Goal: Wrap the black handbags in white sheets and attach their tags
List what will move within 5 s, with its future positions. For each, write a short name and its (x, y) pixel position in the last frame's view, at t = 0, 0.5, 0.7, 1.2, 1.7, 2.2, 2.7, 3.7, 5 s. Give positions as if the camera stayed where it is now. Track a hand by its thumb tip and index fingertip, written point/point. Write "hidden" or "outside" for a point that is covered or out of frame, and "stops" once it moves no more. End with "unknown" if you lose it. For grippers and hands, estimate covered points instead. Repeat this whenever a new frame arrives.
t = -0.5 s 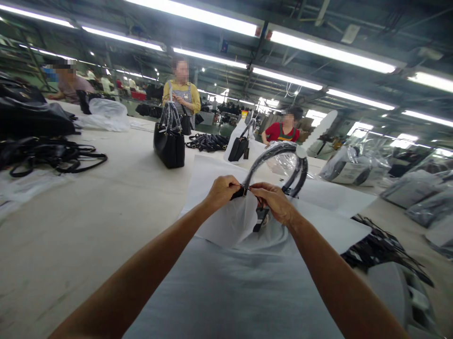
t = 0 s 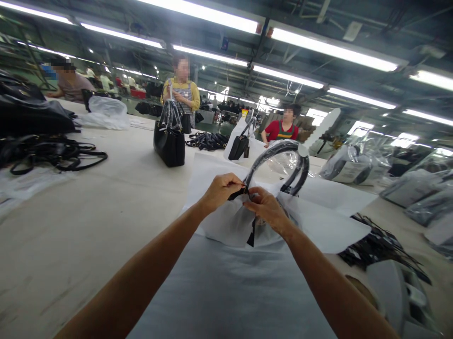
black hang tag: (252, 234) (252, 236) (255, 238) (257, 228) (267, 224) (263, 210) (251, 204) (237, 195) (239, 195)
left hand: (243, 187)/(243, 187) (237, 193)/(235, 197) (237, 198)/(235, 203) (249, 216)/(242, 214) (245, 214)/(241, 214) (240, 213)/(234, 219) (229, 195)/(228, 202) (228, 196)/(229, 198) (229, 195)/(234, 197)
right hand: (244, 204)/(246, 196) (246, 212)/(246, 196) (248, 220)/(247, 197) (257, 228)/(250, 212) (260, 219)/(261, 207) (272, 222)/(256, 200) (251, 210)/(246, 202) (234, 202)/(237, 202) (232, 202)/(236, 208)

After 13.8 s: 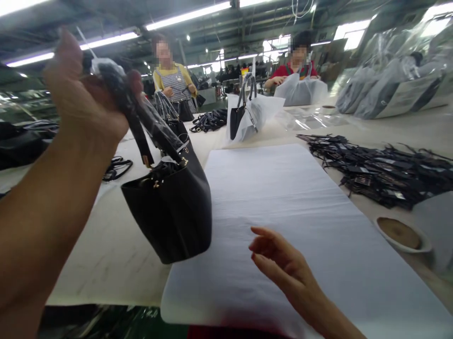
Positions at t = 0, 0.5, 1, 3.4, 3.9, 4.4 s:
black handbag with gold emblem: (172, 207) (263, 208) (248, 211) (269, 199) (276, 193) (258, 188)
left hand: (70, 58)/(102, 61) (299, 135)/(282, 110) (207, 223)/(207, 222) (221, 204)/(227, 205) (220, 203)/(224, 201) (220, 207)/(224, 201)
right hand: (260, 254)/(253, 231) (328, 218)/(311, 212) (327, 222)/(307, 219) (356, 196)/(355, 201) unknown

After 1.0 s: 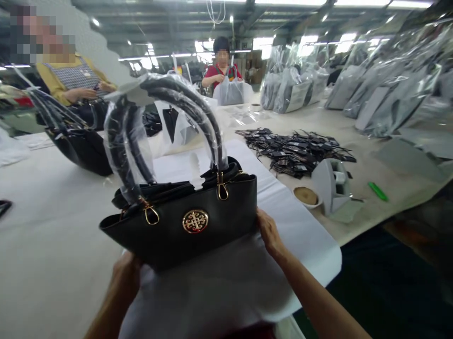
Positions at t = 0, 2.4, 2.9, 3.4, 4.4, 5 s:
black handbag with gold emblem: (188, 221) (212, 200) (216, 192) (201, 192) stops
white wrapping sheet: (241, 273) (241, 273) (241, 273) (241, 273) (186, 181) (186, 183)
left hand: (140, 254)/(141, 253) (160, 222)/(170, 221) (159, 221)/(168, 216) stops
right hand: (257, 208)/(245, 208) (276, 177)/(277, 181) unknown

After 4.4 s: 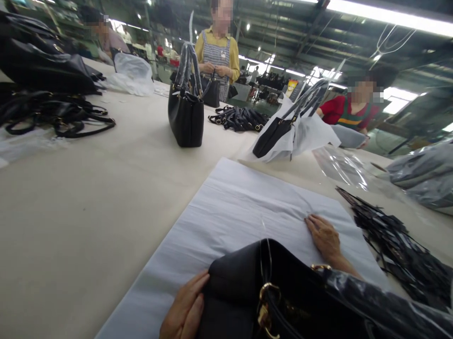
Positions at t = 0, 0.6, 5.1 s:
white wrapping sheet: (248, 215) (245, 214) (368, 320)
right hand: (307, 220)/(306, 219) (306, 220)/(306, 219) outside/(426, 317)

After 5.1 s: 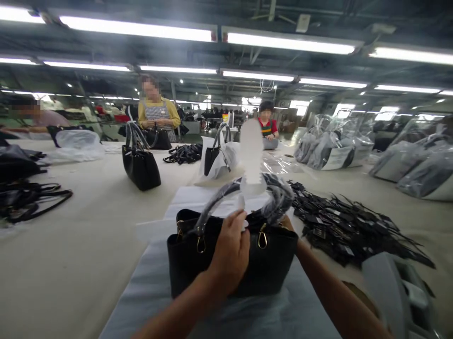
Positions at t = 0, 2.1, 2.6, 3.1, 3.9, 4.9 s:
black handbag with gold emblem: (230, 254) (239, 256) (238, 276) (233, 275) hidden (217, 257)
white wrapping sheet: (191, 207) (256, 179) (223, 189) (180, 202) hidden (164, 228)
left hand: (242, 228)/(248, 212) (250, 159)/(252, 158) unknown
right hand: (263, 214)/(261, 216) (290, 213)/(283, 208) (293, 245)/(288, 231) (289, 210)/(284, 192) (293, 217)/(297, 200) outside/(340, 326)

